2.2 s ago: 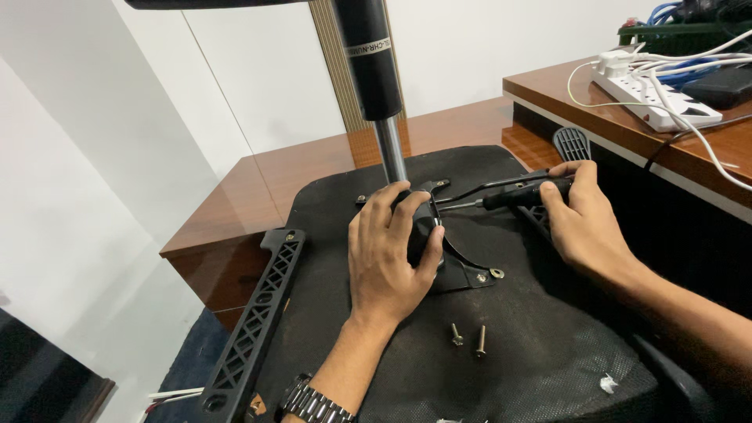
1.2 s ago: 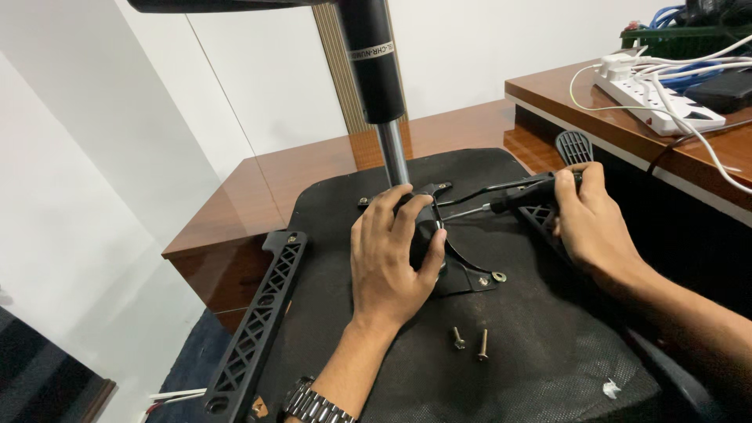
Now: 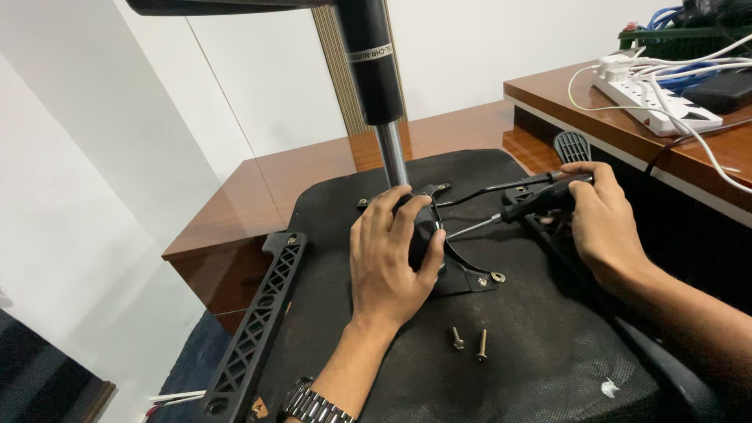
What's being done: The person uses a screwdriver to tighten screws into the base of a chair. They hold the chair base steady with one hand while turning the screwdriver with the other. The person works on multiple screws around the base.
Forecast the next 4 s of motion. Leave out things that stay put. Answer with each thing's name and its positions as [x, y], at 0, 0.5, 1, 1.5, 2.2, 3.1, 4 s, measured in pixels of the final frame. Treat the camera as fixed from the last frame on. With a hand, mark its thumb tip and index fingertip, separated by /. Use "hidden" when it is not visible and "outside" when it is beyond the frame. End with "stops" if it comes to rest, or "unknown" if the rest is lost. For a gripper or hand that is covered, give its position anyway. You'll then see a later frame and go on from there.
right hand: [575, 180]/[563, 171] [579, 177]/[571, 182] [575, 177]/[562, 175] [575, 176]/[562, 175] [560, 179]/[568, 186] [566, 180]/[564, 170] [562, 179]/[567, 178]

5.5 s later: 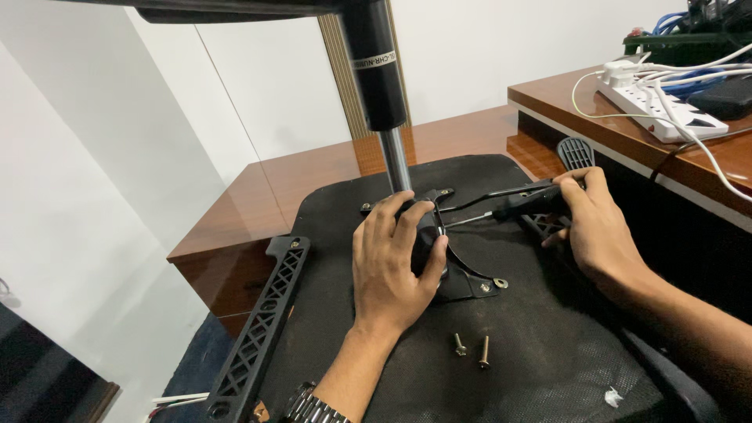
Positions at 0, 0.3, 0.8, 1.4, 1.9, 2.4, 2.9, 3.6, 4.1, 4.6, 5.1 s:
right hand: [569, 182]/[562, 190] [560, 186]/[558, 190] [557, 186]/[563, 191] [566, 186]/[566, 188] [576, 194]/[566, 176] [571, 194]/[570, 173] [567, 190]/[564, 177] [567, 192]/[562, 187] [565, 188]/[556, 181] [562, 189]/[558, 182] [554, 186]/[560, 193]

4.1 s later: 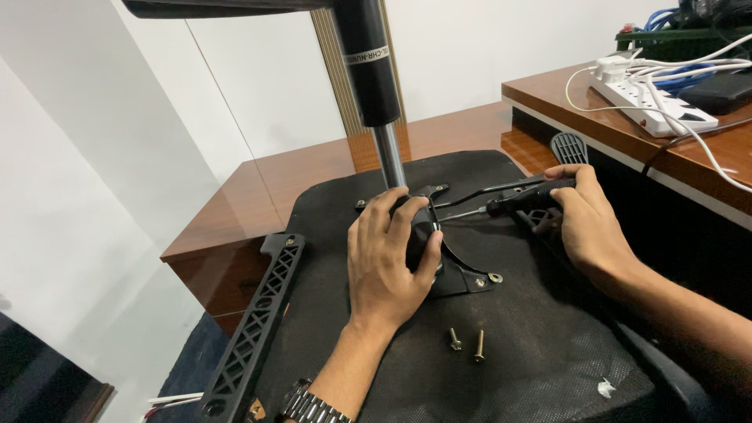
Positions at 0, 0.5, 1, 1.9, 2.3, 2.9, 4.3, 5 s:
right hand: [557, 181]/[548, 175] [553, 183]/[550, 176] [545, 180]/[552, 187] [554, 181]/[558, 179] [564, 192]/[560, 172] [562, 188]/[558, 181] [555, 181]/[547, 173] [551, 186]/[556, 188]

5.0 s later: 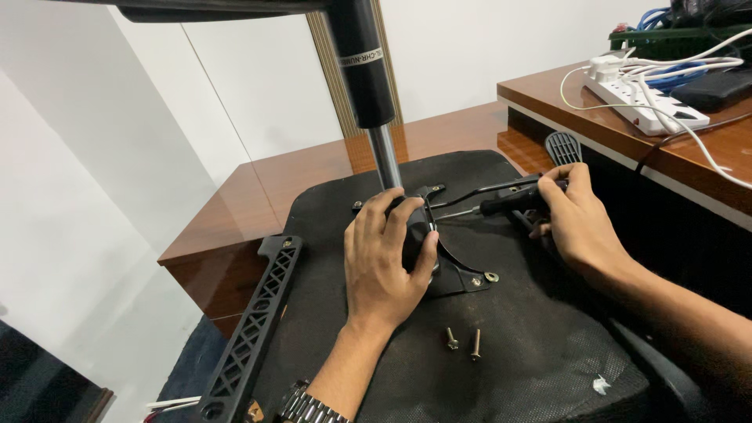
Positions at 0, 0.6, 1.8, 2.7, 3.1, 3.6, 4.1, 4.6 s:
right hand: [545, 183]/[551, 185] [541, 188]/[548, 172] [537, 181]/[539, 189] [530, 190]/[538, 186] [529, 201]/[536, 185] [522, 201]/[529, 187] [523, 191]/[533, 187] [558, 183]/[557, 165]

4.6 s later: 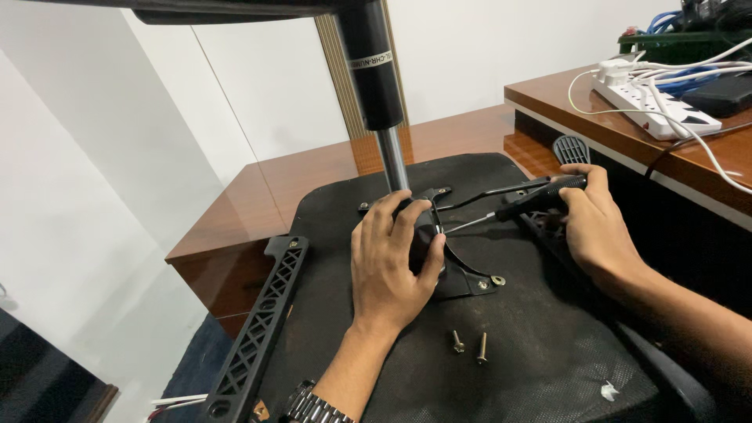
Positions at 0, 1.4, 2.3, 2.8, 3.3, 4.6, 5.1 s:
right hand: [568, 188]/[567, 170] [564, 189]/[570, 174] [560, 182]/[564, 188] [566, 186]/[560, 186] [563, 187]/[556, 183] [557, 185]/[548, 177] [550, 182]/[554, 175]

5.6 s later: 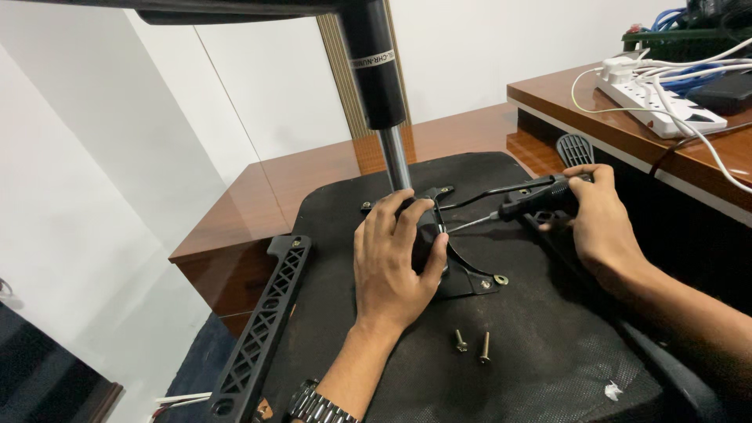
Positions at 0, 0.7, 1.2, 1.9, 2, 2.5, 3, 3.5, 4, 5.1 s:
right hand: [576, 177]/[567, 175] [568, 185]/[564, 171] [576, 194]/[563, 183] [569, 186]/[565, 176] [566, 182]/[572, 174] [566, 183]/[562, 171] [566, 186]/[559, 175] [565, 185]/[558, 176] [561, 184]/[554, 171] [558, 193]/[553, 172]

